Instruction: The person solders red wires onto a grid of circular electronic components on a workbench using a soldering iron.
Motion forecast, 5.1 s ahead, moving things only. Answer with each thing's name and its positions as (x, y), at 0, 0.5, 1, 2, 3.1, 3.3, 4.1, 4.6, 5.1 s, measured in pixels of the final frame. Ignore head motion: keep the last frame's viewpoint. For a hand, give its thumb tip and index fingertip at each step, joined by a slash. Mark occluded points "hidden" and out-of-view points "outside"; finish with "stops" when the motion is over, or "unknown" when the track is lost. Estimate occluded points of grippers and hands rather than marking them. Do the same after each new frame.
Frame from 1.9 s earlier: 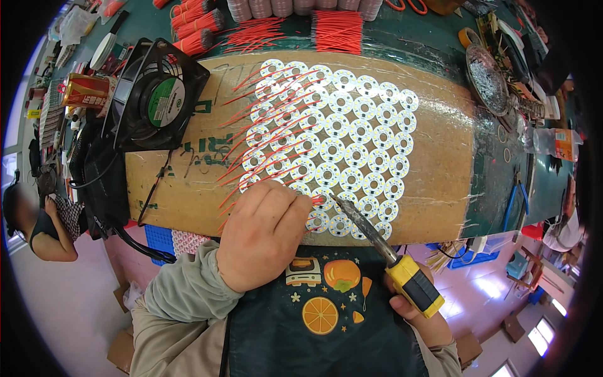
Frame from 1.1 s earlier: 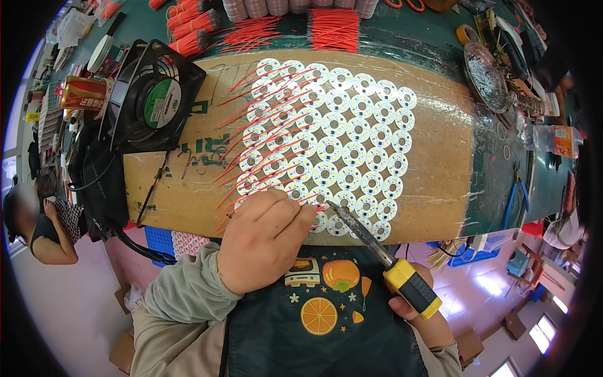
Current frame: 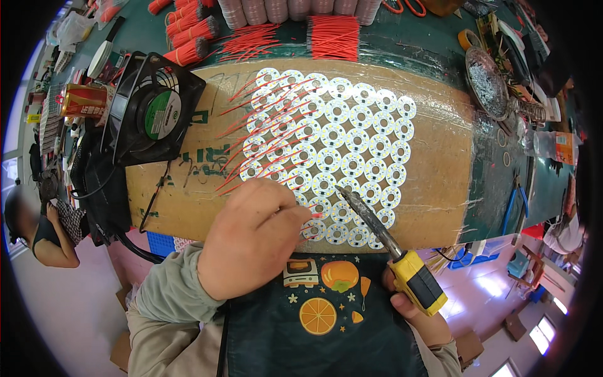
yellow soldering gun: (407, 266) (399, 261) (396, 261) (402, 270) (400, 267) (399, 268) (406, 261) (397, 250) (397, 249)
small bunch of red wires: (317, 216) (319, 185) (318, 185) (325, 194) (324, 194) (324, 194) (316, 201) (316, 169) (316, 170)
left hand: (289, 225)/(308, 212) (290, 203)/(312, 187) (293, 203)/(312, 188) (298, 215)/(319, 197) (298, 215)/(317, 197) (298, 215)/(318, 197) (292, 215)/(311, 201) (293, 188)/(310, 173) (295, 189)/(310, 175)
right hand: (382, 300)/(383, 271) (374, 299)/(380, 264) (373, 296)/(382, 269) (380, 303)/(382, 273) (378, 302)/(382, 273) (377, 303)/(384, 275) (376, 309)/(377, 269) (374, 291)/(385, 275) (379, 283)/(384, 273)

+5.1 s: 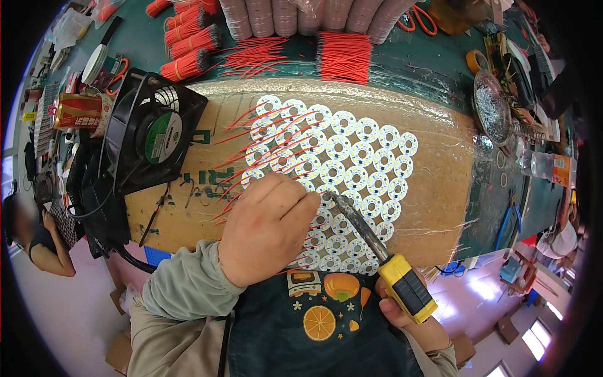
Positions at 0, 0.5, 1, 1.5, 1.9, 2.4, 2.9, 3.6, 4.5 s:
yellow soldering gun: (395, 269) (426, 260) (464, 215) (459, 215) (461, 215) (459, 221) (401, 273) (398, 273) (405, 277)
small bunch of red wires: hidden hidden hidden hidden (348, 41) (363, 102) (325, 209) stops
left hand: (299, 211)/(315, 200) (300, 210)/(317, 196) (331, 100)/(332, 89) (336, 51)/(330, 43) (335, 45)/(327, 39) (329, 108)/(342, 96) (293, 222)/(317, 203) (295, 224)/(316, 207) (295, 223)/(316, 208)
right hand: (377, 301)/(381, 290) (399, 305)/(399, 276) (447, 264)/(433, 220) (441, 266)/(431, 220) (443, 265)/(431, 220) (440, 271)/(429, 224) (378, 308)/(381, 286) (381, 308)/(389, 290) (382, 313)/(386, 286)

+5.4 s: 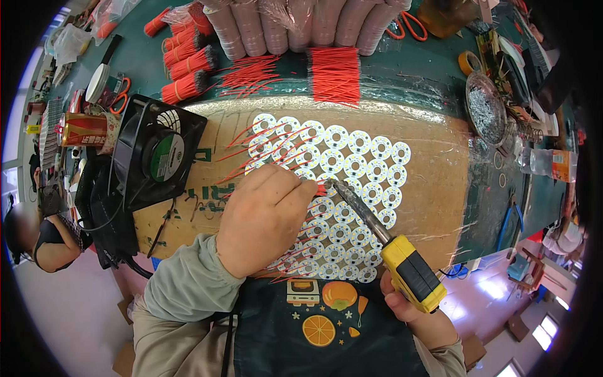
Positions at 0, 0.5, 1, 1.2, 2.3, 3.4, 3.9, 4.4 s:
left hand: (297, 199)/(311, 186) (298, 199)/(312, 186) (298, 200)/(311, 186) (295, 201)/(310, 184) (302, 212)/(320, 193) stops
right hand: (373, 301)/(379, 275) (374, 297)/(384, 290) (383, 298)/(391, 295) (380, 301)/(391, 295) (378, 303)/(387, 285) (378, 305)/(384, 275) (378, 303)/(385, 273) (382, 303)/(387, 286)

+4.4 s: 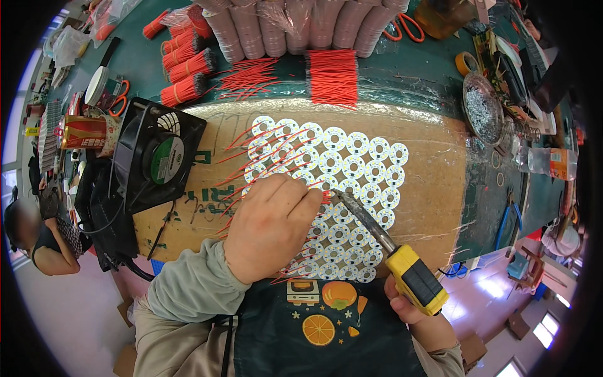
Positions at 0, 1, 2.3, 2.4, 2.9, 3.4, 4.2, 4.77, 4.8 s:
yellow soldering gun: (402, 260) (399, 228) (396, 230) (397, 230) (412, 232) (403, 239) (399, 239) (405, 237) (405, 237)
small bunch of red wires: (326, 198) (326, 165) (328, 167) (327, 167) (326, 169) (330, 176) stops
left hand: (302, 211)/(318, 193) (305, 176)/(318, 162) (307, 176)/(319, 164) (307, 176)/(319, 164) (305, 177)/(317, 164) (307, 181)/(322, 170) stops
right hand: (380, 302)/(385, 285) (378, 284)/(386, 243) (376, 284)/(387, 252) (376, 282)/(386, 253) (393, 283)/(396, 273) (384, 287)/(388, 268) (378, 288)/(386, 261) (387, 284)/(392, 273) (388, 284)/(392, 271)

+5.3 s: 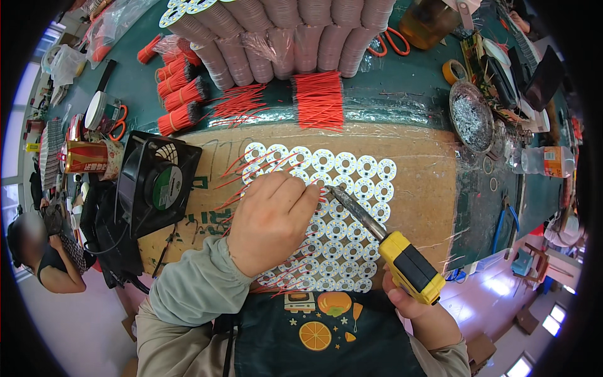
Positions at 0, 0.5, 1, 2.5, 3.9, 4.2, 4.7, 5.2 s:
yellow soldering gun: (395, 246) (398, 246) (399, 245) (393, 216) (405, 213) (411, 224) (399, 227) (396, 227)
small bunch of red wires: (322, 196) (322, 196) (322, 196) (318, 164) (317, 164) (325, 174) stops
left hand: (303, 204)/(315, 189) (302, 204)/(316, 188) (299, 205)/(314, 191) (302, 172)/(314, 159) (301, 172)/(312, 161) (305, 177)/(317, 163) (305, 183)/(317, 169) (304, 182)/(317, 170)
right hand: (381, 293)/(385, 275) (381, 294)/(387, 282) (383, 295)/(388, 278) (379, 273)/(385, 257) (387, 272)/(388, 251) (400, 288)/(393, 237) (382, 277)/(386, 259) (378, 275)/(383, 264)

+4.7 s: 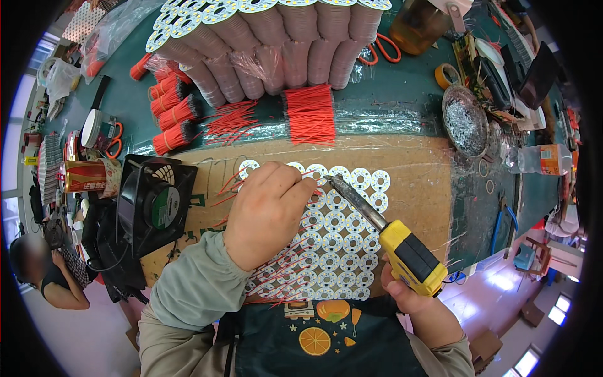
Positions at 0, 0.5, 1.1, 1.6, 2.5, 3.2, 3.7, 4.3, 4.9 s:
yellow soldering gun: (396, 236) (392, 235) (413, 231) (409, 228) (402, 229) (411, 231) (410, 234) (407, 239) (402, 238)
small bunch of red wires: (318, 189) (318, 189) (317, 193) (336, 178) (335, 178) (335, 179) (335, 179) (338, 193) (336, 189)
left hand: (300, 197)/(311, 184) (299, 197)/(312, 184) (300, 196)/(310, 185) (311, 193)/(327, 175) (319, 190)/(329, 176) unknown
right hand: (379, 285)/(384, 267) (376, 283)/(381, 272) (393, 287)/(392, 243) (392, 282)/(395, 241) (387, 280)/(392, 256) (393, 285)/(395, 244) (392, 286)/(398, 247) (392, 286)/(394, 267) (388, 285)/(392, 274)

